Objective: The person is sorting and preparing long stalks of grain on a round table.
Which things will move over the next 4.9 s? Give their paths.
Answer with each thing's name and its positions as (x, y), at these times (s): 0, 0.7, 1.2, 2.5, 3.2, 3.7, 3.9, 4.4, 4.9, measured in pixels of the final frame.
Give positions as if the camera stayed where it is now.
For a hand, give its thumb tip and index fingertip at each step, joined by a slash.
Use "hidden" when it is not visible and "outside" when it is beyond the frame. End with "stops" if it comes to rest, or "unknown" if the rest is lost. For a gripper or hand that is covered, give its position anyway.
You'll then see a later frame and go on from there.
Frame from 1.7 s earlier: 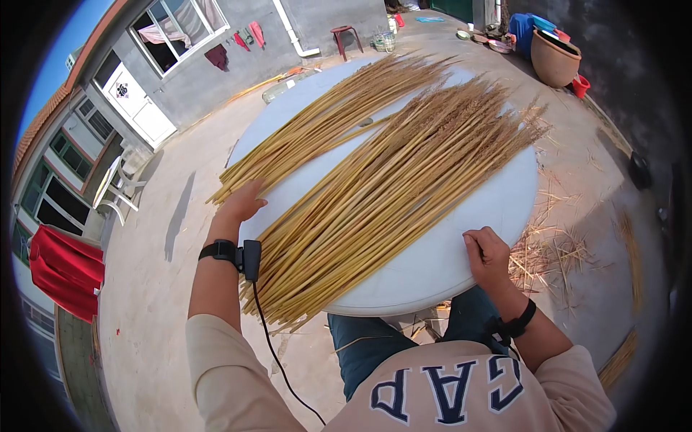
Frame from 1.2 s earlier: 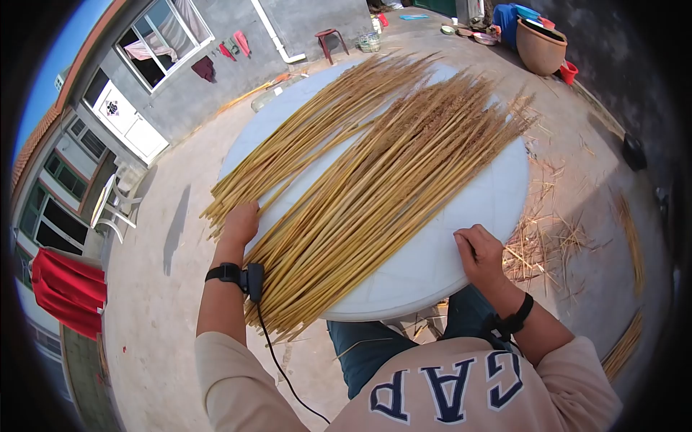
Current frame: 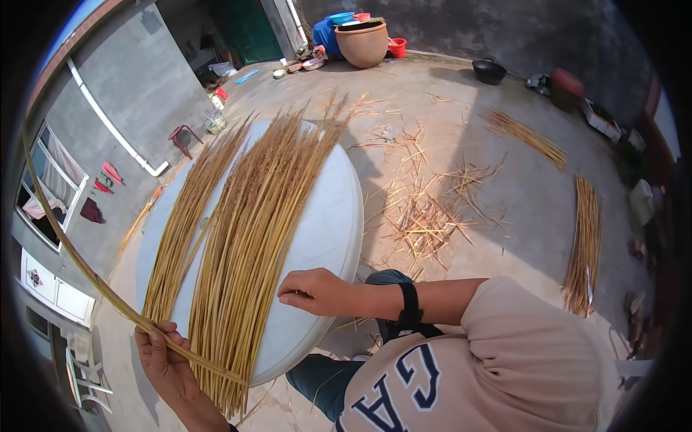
long yellow grain stalk: (108, 294) (164, 258) (174, 284) (172, 328) (180, 309) (183, 313) stops
long grain stalk with reddish sheath: (108, 291) (164, 253) (174, 281) (171, 326) (179, 307) (183, 309) stops
left hand: (151, 328)/(151, 320) (218, 275)/(219, 267) (231, 296)/(232, 295) (237, 312)/(231, 310) (246, 310)/(240, 302) (242, 308)/(238, 305) (245, 309)/(240, 306) stops
right hand: (285, 301)/(283, 295) (286, 293)/(291, 291) (283, 308)/(285, 305) (293, 264)/(291, 270) (287, 312)/(288, 310) (291, 312)/(292, 308) (289, 316)/(292, 310) (292, 315)/(291, 309) (288, 308)/(291, 308)

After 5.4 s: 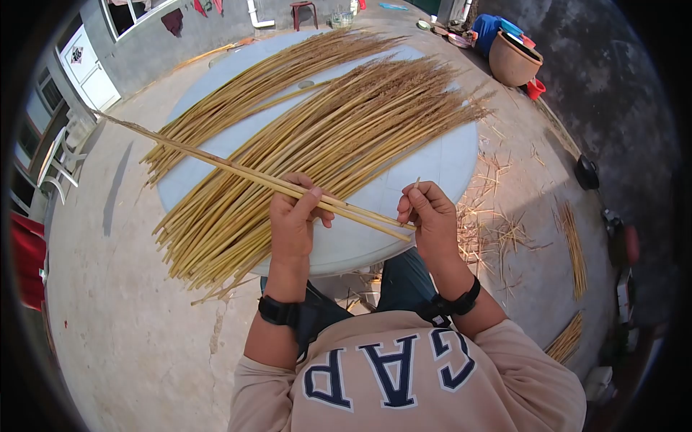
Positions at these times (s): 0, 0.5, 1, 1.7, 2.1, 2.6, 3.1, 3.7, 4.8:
long yellow grain stalk: (243, 174) (259, 161) (255, 152) (246, 169) (245, 169) (231, 155) (239, 143) (251, 142) (368, 124)
long grain stalk with reddish sheath: (243, 168) (258, 154) (255, 148) (246, 164) (247, 163) (240, 146) (249, 129) (351, 80) (349, 89)
left hand: (316, 190)/(310, 183) (329, 196)/(324, 186) (338, 199)/(331, 191) (327, 196)/(319, 175) (330, 198)/(321, 175) (327, 197)/(320, 179) (337, 198)/(334, 194) (349, 205)/(345, 213) (411, 232)/(405, 232)
right hand: (416, 189)/(409, 193) (412, 197)/(411, 190) (362, 223)/(363, 222) (405, 190)/(396, 202) (414, 187)/(409, 201) (521, 165)/(496, 154) (373, 235)/(370, 236) (399, 216)/(393, 221) (412, 242)/(407, 238)

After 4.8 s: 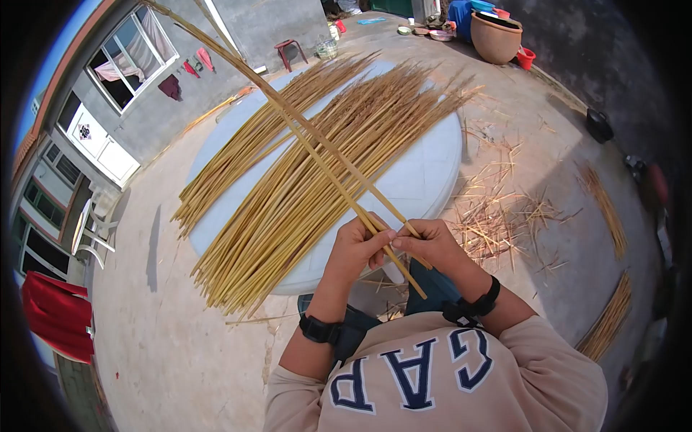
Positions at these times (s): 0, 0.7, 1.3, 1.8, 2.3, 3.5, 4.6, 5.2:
long yellow grain stalk: (314, 154) (291, 189) (261, 189) (276, 204) stops
long grain stalk with reddish sheath: (308, 127) (429, 87) (318, 117) (260, 149) (347, 129) (452, 152) (457, 169) (266, 138)
left hand: (389, 231)/(386, 233) (304, 202)/(296, 200) (287, 217)/(270, 206) (359, 230)/(364, 222) (358, 233)/(365, 235) (356, 263)/(351, 263) (336, 264)/(332, 263) (279, 248)/(279, 254)
right hand: (396, 241)/(393, 238) (437, 192)/(428, 188) (402, 220)/(390, 217) (377, 243)/(365, 243) (399, 212)/(391, 209) (394, 220)/(389, 223) (393, 228)/(383, 226) (399, 223)/(392, 223)

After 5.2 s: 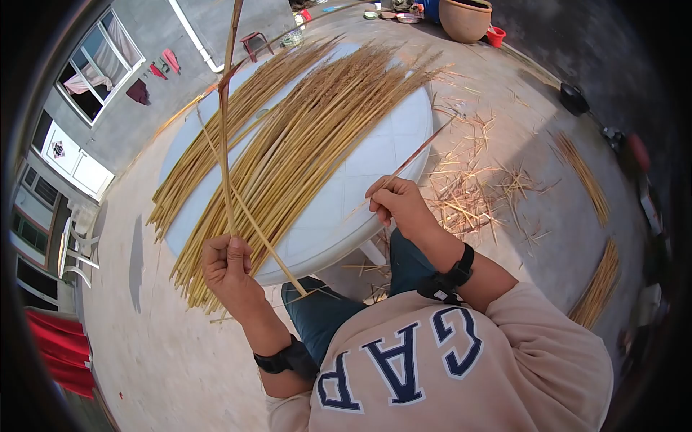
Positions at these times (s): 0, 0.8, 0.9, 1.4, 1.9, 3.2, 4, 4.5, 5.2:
long yellow grain stalk: (238, 198) (217, 214) (213, 211) (222, 196) (222, 208) hidden hidden hidden hidden
long grain stalk with reddish sheath: (224, 124) (212, 159) (209, 164) (206, 182) (219, 191) (113, 214) (111, 271) (218, 192) (385, 141)
left hand: (247, 236)/(247, 243) (236, 261)/(246, 263) (235, 263)/(245, 266) (256, 255)/(258, 252) (272, 252)/(273, 240) (163, 282)/(159, 276) (205, 330)/(206, 333) (234, 318)/(244, 314) (314, 243)/(313, 243)
right hand: (369, 199)/(362, 200) (281, 272)/(290, 276) (277, 273)/(286, 277) (285, 270)/(292, 269) (297, 280)/(297, 284) (314, 232)/(312, 236) (313, 237)/(311, 241) (308, 243)/(304, 244) (347, 201)/(338, 201)

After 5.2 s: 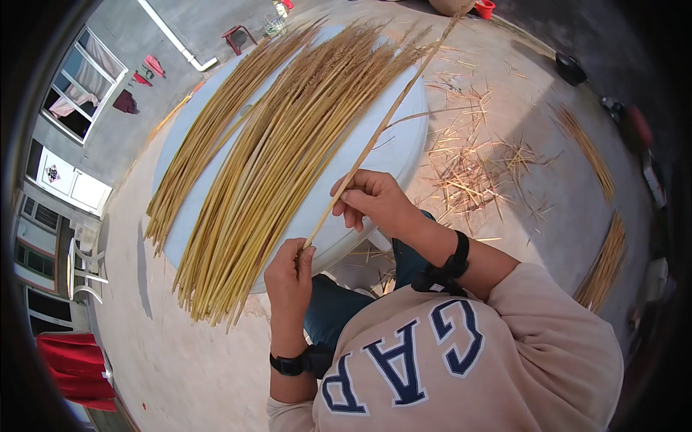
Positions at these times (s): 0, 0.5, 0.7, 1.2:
long grain stalk with reddish sheath: (381, 130) (359, 113) (344, 108) (336, 104)
left hand: (312, 248)/(311, 247) (322, 226)/(327, 234) (307, 222)/(315, 227) (305, 225)/(316, 232)
right hand: (343, 199)/(333, 200) (358, 186)/(352, 189) (356, 184)/(349, 187) (386, 142)/(375, 149)

